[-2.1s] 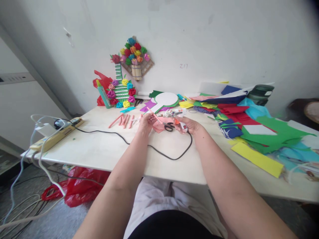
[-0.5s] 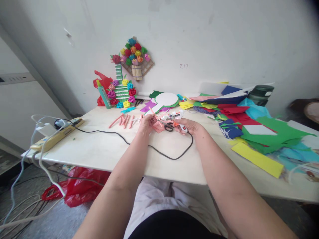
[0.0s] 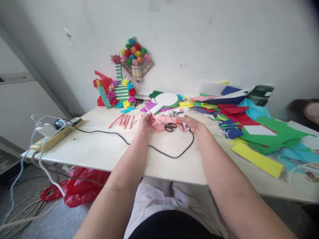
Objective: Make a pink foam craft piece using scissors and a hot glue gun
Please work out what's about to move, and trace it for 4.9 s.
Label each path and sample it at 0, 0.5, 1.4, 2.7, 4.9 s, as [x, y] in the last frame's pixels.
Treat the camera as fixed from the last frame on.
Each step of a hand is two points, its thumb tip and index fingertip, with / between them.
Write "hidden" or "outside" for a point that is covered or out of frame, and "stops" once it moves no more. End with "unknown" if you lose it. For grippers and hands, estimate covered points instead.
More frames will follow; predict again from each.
white hot glue gun: [184, 125] [183, 116] [180, 118] [187, 121] [187, 121]
rolled pink foam tube: [154, 116] [153, 115] [156, 116] [161, 120] [193, 117]
right hand: [176, 118]/[177, 123] [182, 120]/[186, 119] [179, 116]/[181, 117] [164, 123]/[166, 125] [195, 122]/[199, 121]

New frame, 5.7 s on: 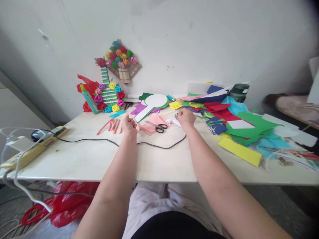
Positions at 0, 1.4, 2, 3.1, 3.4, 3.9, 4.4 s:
black-handled scissors: [159, 127] [156, 127] [162, 113] [169, 108] [169, 109] [171, 109] [172, 110]
pink foam sheet: [152, 125] [150, 126] [152, 123] [153, 122] [152, 112] [151, 117] [156, 116]
left hand: [128, 113]/[128, 122] [149, 126]/[148, 127] [147, 126]/[149, 125] [146, 119]/[147, 119] [145, 117]/[146, 119] [146, 115]/[144, 117] [148, 116]/[147, 116]
right hand: [180, 112]/[180, 114] [158, 128]/[158, 126] [165, 118]/[164, 114] [166, 110]/[168, 109] [166, 111]/[167, 110] [166, 111]/[168, 110] [167, 112]/[170, 108]

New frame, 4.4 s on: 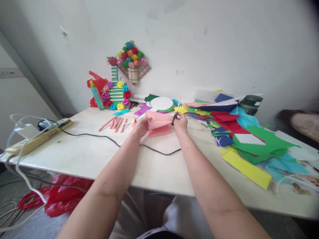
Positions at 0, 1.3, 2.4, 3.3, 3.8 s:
black-handled scissors: [176, 116] [187, 114] [171, 121] [191, 123] [194, 129]
pink foam sheet: [159, 120] [157, 121] [151, 118] [158, 121] [160, 123]
left hand: [151, 119]/[150, 118] [152, 118]/[152, 115] [141, 114]/[140, 113] [151, 120]/[150, 118] [153, 123]/[155, 120]
right hand: [171, 116]/[174, 112] [186, 114]/[187, 115] [172, 122]/[172, 121] [189, 126]/[195, 125] unknown

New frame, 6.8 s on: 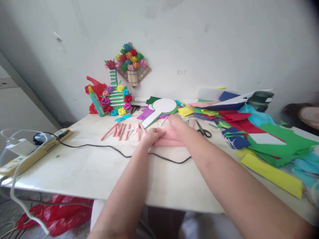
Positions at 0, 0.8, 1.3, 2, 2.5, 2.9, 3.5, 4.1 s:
thin white stick: hidden [174, 113] [169, 119] [166, 122] stops
left hand: [167, 133]/[164, 135] [164, 127]/[163, 129] [162, 126]/[163, 126] [162, 126]/[161, 126] [160, 125]/[156, 124] [160, 125]/[158, 124] [160, 125]/[157, 126] [160, 128]/[160, 124]

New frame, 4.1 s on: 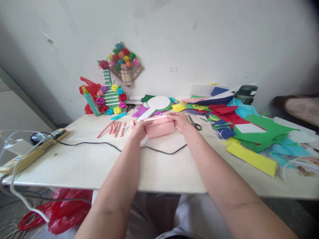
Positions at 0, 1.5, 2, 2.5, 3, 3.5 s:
right hand: [167, 117]/[169, 115] [169, 113]/[170, 111] [170, 110]/[167, 116] [166, 115]/[168, 116] stops

